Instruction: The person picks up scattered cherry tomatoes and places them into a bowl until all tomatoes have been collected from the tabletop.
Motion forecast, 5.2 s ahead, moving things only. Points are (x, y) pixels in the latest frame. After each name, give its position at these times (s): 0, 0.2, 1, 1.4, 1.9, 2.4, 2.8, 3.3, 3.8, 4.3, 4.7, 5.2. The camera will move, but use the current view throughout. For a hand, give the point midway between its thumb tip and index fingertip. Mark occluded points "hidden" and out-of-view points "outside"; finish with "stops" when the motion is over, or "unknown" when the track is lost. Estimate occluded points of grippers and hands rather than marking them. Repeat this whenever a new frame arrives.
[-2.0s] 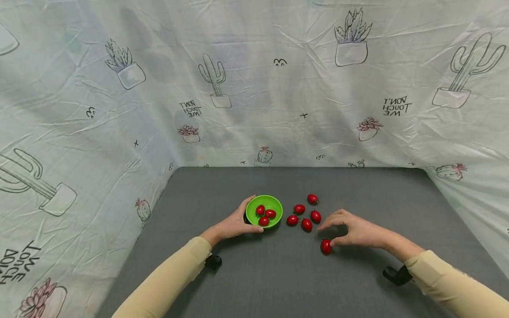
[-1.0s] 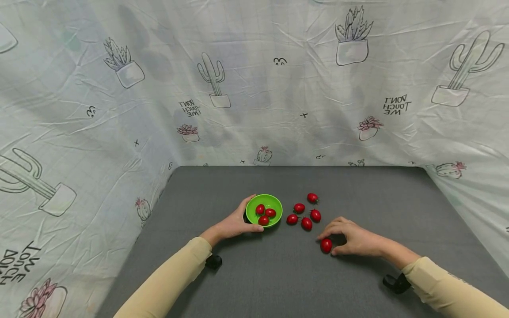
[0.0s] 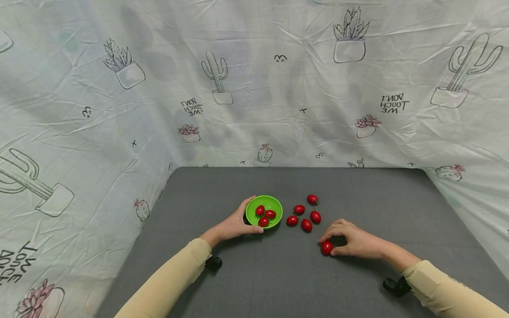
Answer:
red cherry tomato: (327, 248) (326, 248) (324, 227) (314, 215) (300, 205) (289, 202) (281, 198) (273, 195) (268, 191) (267, 195) (267, 198) (266, 206)
right hand: (324, 250) (324, 250) (321, 228) (312, 217) (298, 206) (286, 204) (278, 201) (269, 197) (262, 191) (263, 195) stops

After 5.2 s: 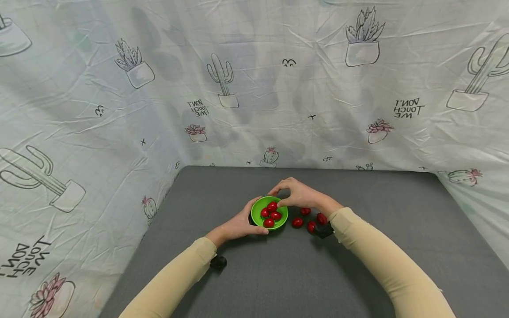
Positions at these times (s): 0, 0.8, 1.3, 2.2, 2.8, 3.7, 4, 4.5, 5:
left hand: (262, 213) (262, 213) (261, 214) (260, 225) stops
right hand: (271, 202) (280, 196) (294, 193) (319, 198) (322, 203) (318, 213) stops

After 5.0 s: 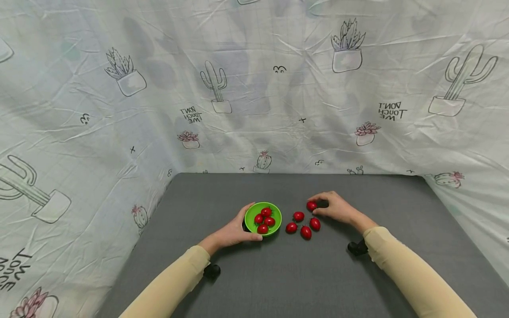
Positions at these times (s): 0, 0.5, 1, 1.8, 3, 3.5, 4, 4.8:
red cherry tomato: (312, 205) (311, 202) (310, 193) (297, 192) (275, 201) (272, 208) (270, 211) (271, 217)
right hand: (310, 207) (309, 202) (309, 194) (294, 195) (272, 203) (269, 209) (267, 213) (268, 219)

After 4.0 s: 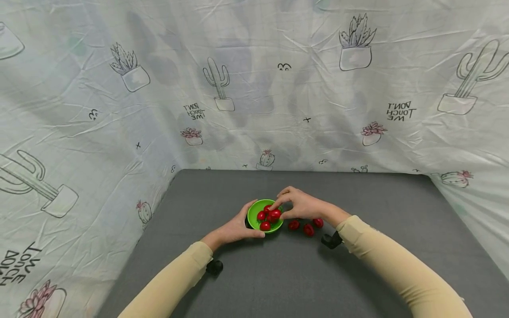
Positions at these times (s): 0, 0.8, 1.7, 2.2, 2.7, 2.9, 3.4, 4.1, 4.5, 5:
red cherry tomato: (275, 214) (276, 219) (276, 227) stops
right hand: (273, 216) (274, 223) (285, 210) (300, 207) (315, 208) (320, 209) (326, 213) (323, 223) (320, 224) (319, 224)

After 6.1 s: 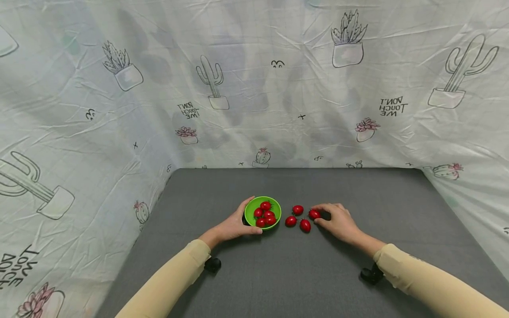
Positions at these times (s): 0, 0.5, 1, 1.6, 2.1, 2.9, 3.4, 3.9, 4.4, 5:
red cherry tomato: (315, 214) (317, 207) (313, 198) (299, 189) (290, 186) (273, 190) (268, 193) (262, 198) (257, 201) (252, 213)
right hand: (312, 215) (315, 208) (311, 199) (298, 191) (288, 186) (273, 191) (265, 194) (260, 199) (255, 202) (253, 205)

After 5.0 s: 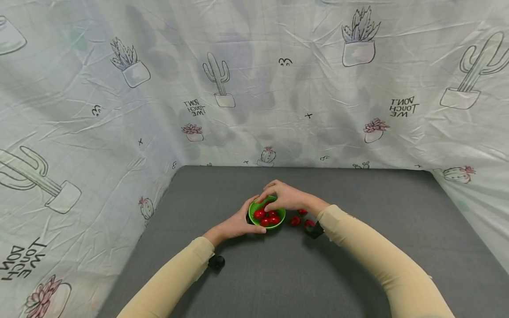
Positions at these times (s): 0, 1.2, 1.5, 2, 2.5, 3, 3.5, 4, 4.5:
right hand: (259, 208) (275, 193) (282, 191) (294, 193) (303, 206) (307, 221) (308, 227) stops

